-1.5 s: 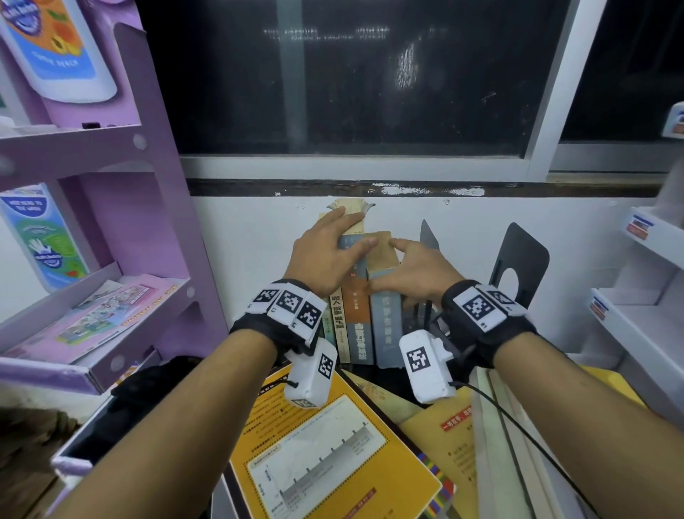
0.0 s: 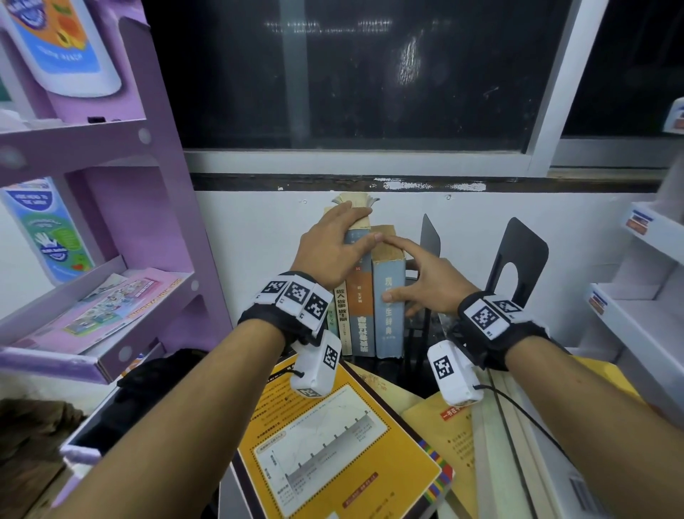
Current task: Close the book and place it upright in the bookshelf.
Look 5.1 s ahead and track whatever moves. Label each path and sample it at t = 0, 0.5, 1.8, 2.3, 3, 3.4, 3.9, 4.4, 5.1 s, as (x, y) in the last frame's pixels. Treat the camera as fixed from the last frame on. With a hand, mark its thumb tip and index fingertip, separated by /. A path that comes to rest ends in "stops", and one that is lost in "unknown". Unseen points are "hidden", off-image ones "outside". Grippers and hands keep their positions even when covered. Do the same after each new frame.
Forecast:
white and yellow book with painted cover: (572, 449) (572, 449) (595, 447) (596, 448) (582, 405) (566, 369) (545, 374) (557, 368) (547, 378)
left hand: (378, 228)/(368, 205) (363, 245)/(351, 216) (609, 431)/(510, 357) (582, 435)/(502, 352) (563, 399)/(525, 297) (539, 368)/(519, 257) (511, 303)/(481, 272) (516, 297)/(507, 255) (491, 285)/(507, 257)
right hand: (384, 297)/(382, 237) (387, 307)/(399, 238) (641, 427)/(638, 379) (644, 473)/(638, 415) (640, 443)/(637, 372) (608, 393)/(650, 292) (600, 354)/(670, 285) (662, 342)/(652, 278) (584, 342)/(582, 257)

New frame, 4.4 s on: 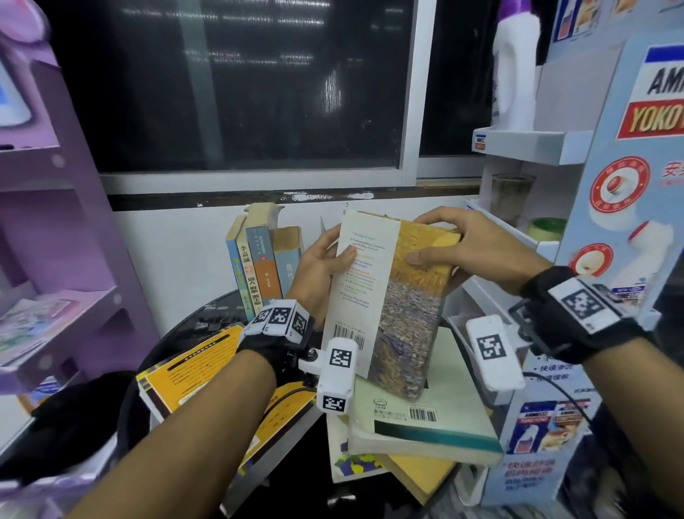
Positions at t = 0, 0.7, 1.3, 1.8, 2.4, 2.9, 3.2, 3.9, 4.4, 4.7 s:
white and yellow book with painted cover: (387, 300) (378, 305) (355, 291) (342, 270) (333, 258) (323, 261) (324, 268) (315, 279) stops
left hand: (355, 256)/(353, 231) (339, 250)/(349, 231) (296, 235)/(304, 224) (306, 256)/(310, 244) (298, 257)/(298, 239) stops
right hand: (406, 260)/(411, 230) (368, 264)/(373, 221) (344, 245)/(356, 203) (330, 235)/(336, 199) (325, 222)/(333, 190) (316, 220)/(323, 205) (316, 229)/(325, 217) (290, 266)/(302, 220) (310, 288)/(299, 225) (311, 282)/(301, 224)

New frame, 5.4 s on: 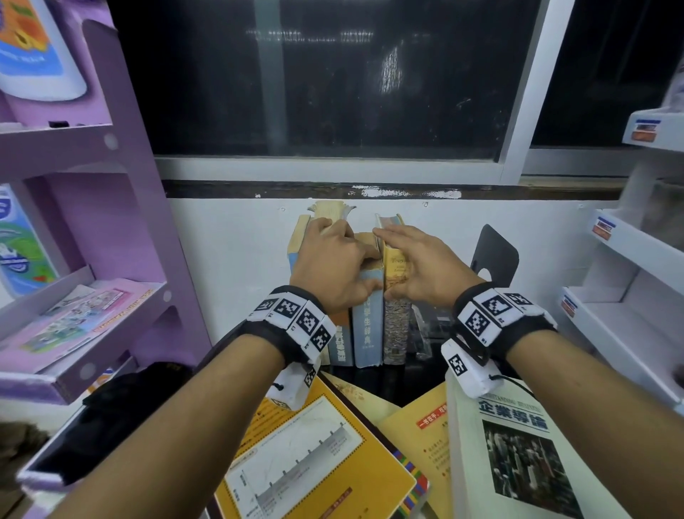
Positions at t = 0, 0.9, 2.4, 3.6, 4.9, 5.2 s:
white and yellow book with painted cover: (395, 300) (400, 298) (400, 425) stops
orange book with black spine: (310, 460) (310, 460) (310, 460) (291, 461) (279, 390) (266, 357)
left hand: (382, 279)/(373, 260) (400, 275)/(379, 259) (287, 338)/(287, 308) (230, 432)/(203, 408) (198, 311)/(192, 303) (184, 277)/(179, 268)
right hand: (384, 297)/(377, 227) (386, 288)/(380, 229) (371, 361)/(369, 299) (282, 465)/(311, 399) (283, 401)/(340, 284) (290, 357)/(339, 268)

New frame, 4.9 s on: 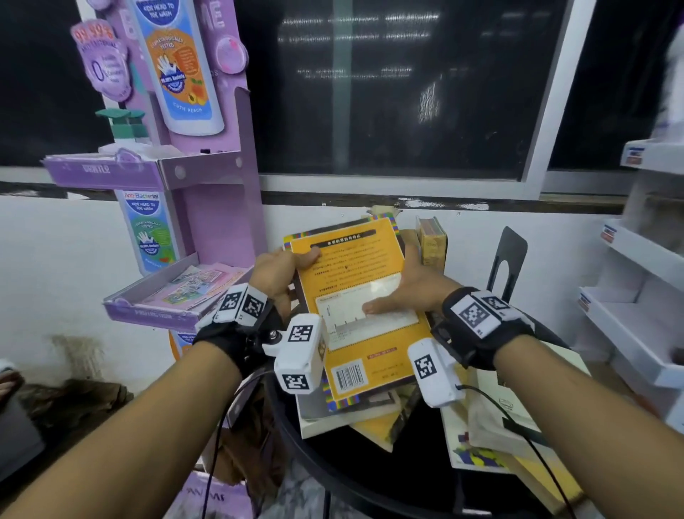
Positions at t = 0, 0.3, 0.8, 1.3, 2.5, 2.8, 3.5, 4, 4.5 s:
orange book with black spine: (358, 308) (354, 284) (358, 298) (358, 303) (364, 312) (413, 301) (502, 276) (497, 259) (472, 254)
left hand: (319, 253)/(313, 250) (317, 230)/(314, 226) (329, 243)/(323, 230) (322, 238)/(325, 243) (324, 232)/(333, 243) (354, 226)/(356, 225) (445, 232)/(436, 211) (451, 239)/(448, 219) (452, 245)/(447, 222)
right hand: (365, 306)/(397, 248) (369, 282)/(399, 236) (383, 251)/(404, 212) (386, 251)/(384, 225) (377, 262)/(373, 217) (424, 241)/(423, 201) (513, 210)/(522, 179) (509, 203)/(517, 183) (477, 208)/(483, 197)

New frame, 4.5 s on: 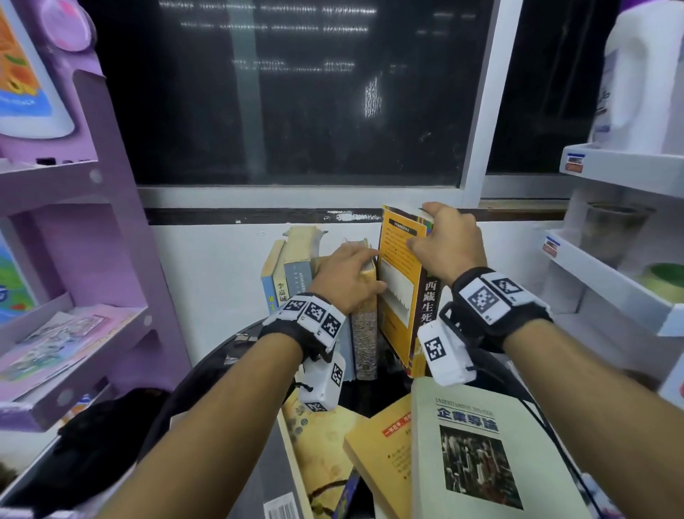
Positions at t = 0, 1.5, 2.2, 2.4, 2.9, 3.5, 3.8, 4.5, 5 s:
orange book with black spine: (408, 291) (384, 308) (382, 306) (381, 307) (383, 305) (402, 331) stops
pale green book with photo: (483, 460) (483, 460) (483, 460) (483, 460) (483, 460) (483, 460) (483, 460) (468, 443) (463, 444)
left hand: (384, 281)/(377, 248) (384, 290)/(373, 252) (384, 291)/(373, 242) (383, 292)/(373, 254) (384, 289)/(370, 249) (383, 307)/(369, 260) (387, 325)/(375, 278) (467, 430)/(426, 384) (456, 427)/(429, 419)
right hand: (410, 234)/(416, 219) (382, 283)/(370, 238) (381, 281)/(369, 239) (381, 280)/(373, 236) (387, 295)/(382, 236) (408, 322)/(398, 277) (425, 357)/(421, 330) (506, 441)/(518, 417) (504, 476)/(521, 471)

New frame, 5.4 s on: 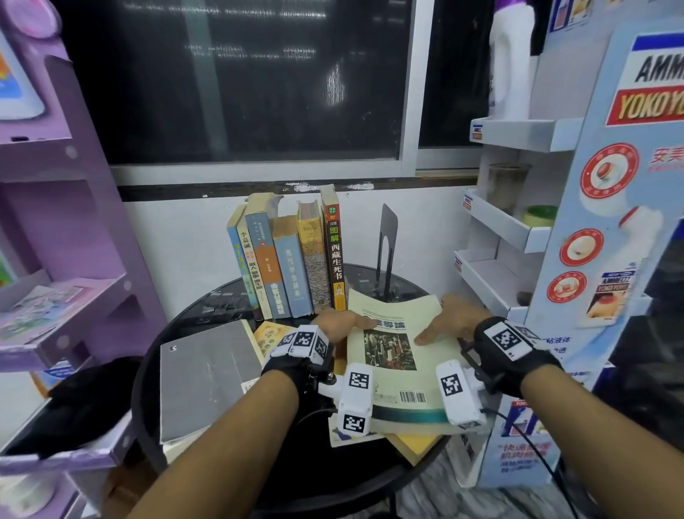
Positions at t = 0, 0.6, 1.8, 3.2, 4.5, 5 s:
pale green book with photo: (401, 358) (389, 321) (359, 288) (391, 261) (353, 261) (352, 260)
left hand: (382, 325)/(364, 329) (360, 288)/(359, 274) (325, 231)/(323, 224) (337, 211)/(329, 182) (334, 228)/(326, 197) (332, 227)/(325, 197)
right hand: (420, 349)/(430, 330) (406, 301)/(424, 252) (367, 250)/(357, 205) (390, 196)/(397, 169) (337, 213)/(342, 193) (337, 249)/(333, 200)

